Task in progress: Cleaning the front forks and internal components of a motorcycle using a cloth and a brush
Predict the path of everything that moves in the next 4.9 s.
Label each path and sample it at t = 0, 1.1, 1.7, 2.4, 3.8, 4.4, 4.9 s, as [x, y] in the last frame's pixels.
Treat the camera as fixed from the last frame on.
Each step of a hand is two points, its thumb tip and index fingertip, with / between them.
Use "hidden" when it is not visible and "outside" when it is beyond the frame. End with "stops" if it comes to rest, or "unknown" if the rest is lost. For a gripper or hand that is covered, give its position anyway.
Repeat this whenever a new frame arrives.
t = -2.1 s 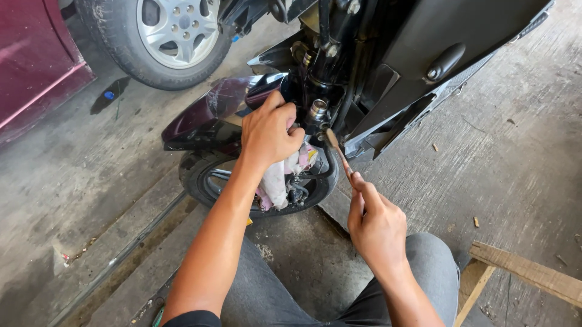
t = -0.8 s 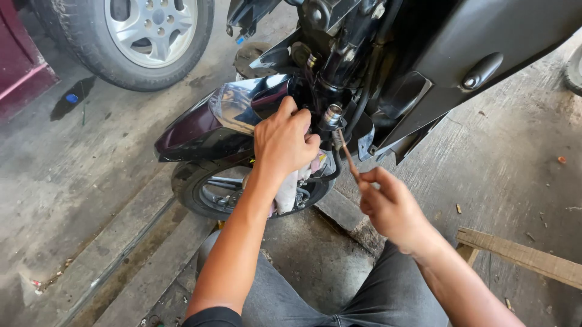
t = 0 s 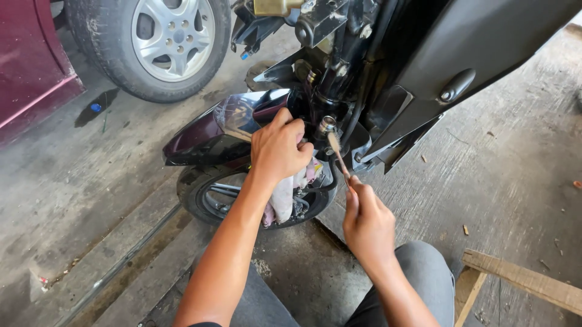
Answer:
orange toothbrush: [344, 168] [352, 168] [366, 192] [346, 185] [337, 165] [351, 95] [343, 160]
right hand: [350, 192]/[348, 187] [366, 196]/[357, 173] [375, 218]/[370, 200] [349, 216]/[348, 203] [329, 189]/[330, 174] [339, 121]/[344, 102] [340, 184]/[338, 167]

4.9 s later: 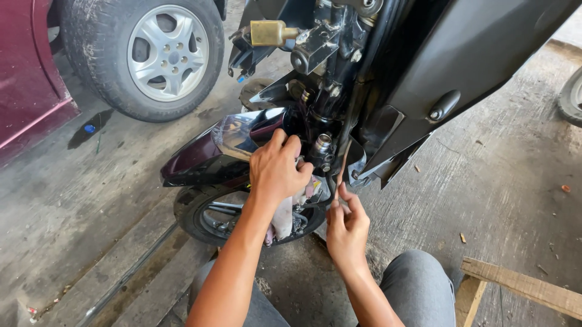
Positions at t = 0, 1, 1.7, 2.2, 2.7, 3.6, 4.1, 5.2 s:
orange toothbrush: [340, 177] [351, 194] [356, 231] [355, 220] [354, 209] [339, 198] [338, 194] [360, 212]
pink and white cloth: [286, 207] [294, 202] [300, 205] [311, 194] [303, 195] [300, 202] [293, 209] [291, 210]
left hand: [300, 165]/[291, 158] [303, 163]/[293, 157] [307, 166]/[295, 161] [308, 163]/[299, 158] [306, 163]/[298, 156] [290, 187]/[290, 188] stops
right hand: [338, 201]/[336, 185] [355, 218]/[350, 204] [366, 260]/[366, 241] unknown

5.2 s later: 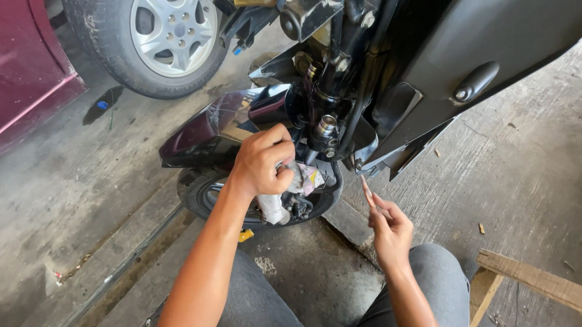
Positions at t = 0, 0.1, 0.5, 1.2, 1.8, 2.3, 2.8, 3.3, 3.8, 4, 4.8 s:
orange toothbrush: [367, 193] [353, 186] [368, 192] [361, 191] [407, 193] [338, 230] [356, 237] [380, 252] [344, 179] [323, 161] [311, 159]
pink and white cloth: [286, 188] [287, 190] [289, 189] [293, 186] [296, 184] [334, 216] [317, 238] [340, 244] [318, 193] [299, 190] [296, 212]
left hand: [284, 165]/[282, 166] [284, 167]/[282, 167] [284, 166]/[282, 166] [288, 165]/[285, 165] [285, 159]/[289, 153] [312, 208]/[311, 191] [296, 226]/[299, 219] [341, 282]/[337, 255] [311, 209]/[316, 194] [303, 201]/[296, 188] [281, 210]/[270, 201]
right hand: [374, 212]/[370, 199] [360, 202]/[355, 191] [371, 202]/[366, 194] [362, 203]/[360, 198] [402, 213]/[392, 213] [344, 248]/[338, 255] [349, 258]/[351, 257] [353, 275]/[364, 275] [325, 205]/[325, 198] [309, 188]/[310, 160] [301, 181]/[300, 152]

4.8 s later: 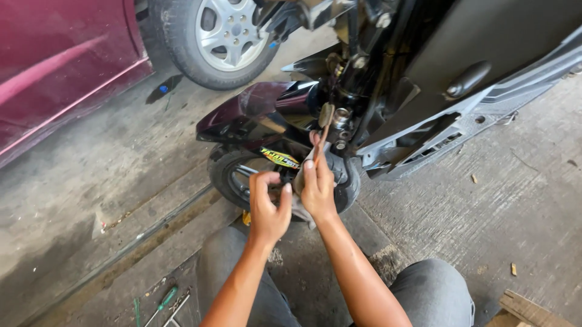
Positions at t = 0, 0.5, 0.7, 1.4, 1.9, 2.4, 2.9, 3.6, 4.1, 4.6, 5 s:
orange toothbrush: [321, 144] [325, 145] [332, 147] [335, 143] [344, 140] [372, 149] [398, 189] [448, 261] [535, 252] [547, 287] [515, 215]
pink and white cloth: [300, 189] [303, 217] [300, 193] [300, 175] [304, 170] [354, 169] [365, 208] [412, 256] [448, 243] [469, 255] [479, 217]
motorcycle front wheel with black fender: [262, 134] [262, 134] [262, 134] [259, 113] [261, 123] [280, 152] [291, 178] [333, 195] [326, 155] [325, 149] [319, 130]
left hand: [287, 185]/[278, 175] [253, 139]/[245, 130] [249, 80]/[238, 74] [247, 79]/[247, 84] [251, 110]/[226, 104] [284, 177]/[236, 133] [325, 198]/[251, 168] [372, 222]/[298, 187] [336, 183]/[295, 101] [349, 168]/[325, 78] [346, 130]/[322, 67]
right hand: [309, 162]/[313, 136] [311, 165]/[313, 149] [313, 158]/[323, 135] [319, 162]/[327, 144] [329, 155]/[333, 147] [358, 166]/[358, 166] [382, 211]/[382, 195] [431, 271]/[428, 265] [504, 265]/[498, 260] [516, 294]/[511, 287] [500, 230]/[483, 224]

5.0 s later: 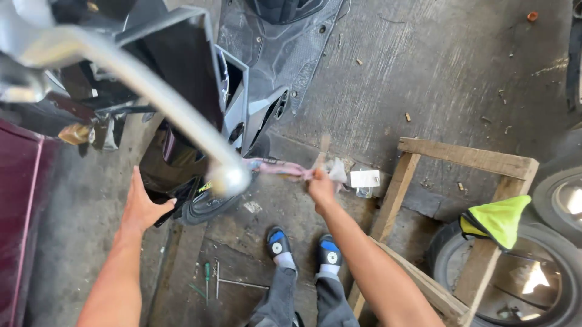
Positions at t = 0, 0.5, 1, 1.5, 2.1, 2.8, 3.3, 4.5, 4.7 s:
orange toothbrush: [321, 157] [297, 194] [295, 207] [255, 230] [191, 245] [189, 239] [237, 255] [201, 243] [163, 223]
pink and white cloth: [300, 173] [276, 193] [270, 203] [228, 255] [164, 244] [165, 238] [213, 250] [172, 254] [150, 218]
motorcycle front wheel with black fender: [180, 173] [180, 173] [180, 173] [180, 173] [190, 198] [174, 197] [201, 210] [217, 204] [217, 204]
left hand: [173, 204]/[135, 167] [241, 158]/[244, 156] [257, 208]/[263, 217] [199, 277]/[210, 271] [147, 206]/[157, 179] [145, 214]/[149, 202] [186, 235]/[185, 221] [165, 251]/[164, 256] [148, 208]/[158, 208]
right hand: [312, 175]/[305, 173] [286, 208]/[284, 207] [280, 223]/[279, 218] [248, 242]/[244, 242] [175, 239]/[191, 234] [177, 234]/[188, 229] [225, 243]/[225, 245] [188, 251]/[194, 246] [150, 234]/[163, 232]

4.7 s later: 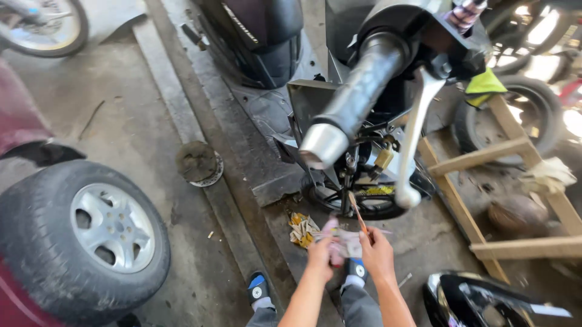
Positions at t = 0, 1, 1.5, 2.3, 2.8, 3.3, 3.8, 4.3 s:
orange toothbrush: [360, 221] [367, 192] [371, 176] [338, 172] [352, 178] [359, 258] [374, 255] hidden
pink and white cloth: [338, 243] [302, 220] [293, 218] [306, 240] [307, 235] [326, 240] [360, 244] [386, 270]
left hand: [331, 236]/[334, 233] [298, 222]/[311, 217] [298, 228]/[308, 227] [299, 243]/[311, 238] [298, 240]/[308, 234] [318, 237]/[323, 243] [357, 244]/[362, 248] [414, 195]/[408, 171]
right hand: [363, 236]/[365, 229] [366, 184]/[368, 186] [379, 182]/[372, 172] [367, 188]/[363, 179] [371, 185]/[366, 176] [357, 266]/[358, 263] [352, 263]/[347, 256] [404, 282]/[398, 275]

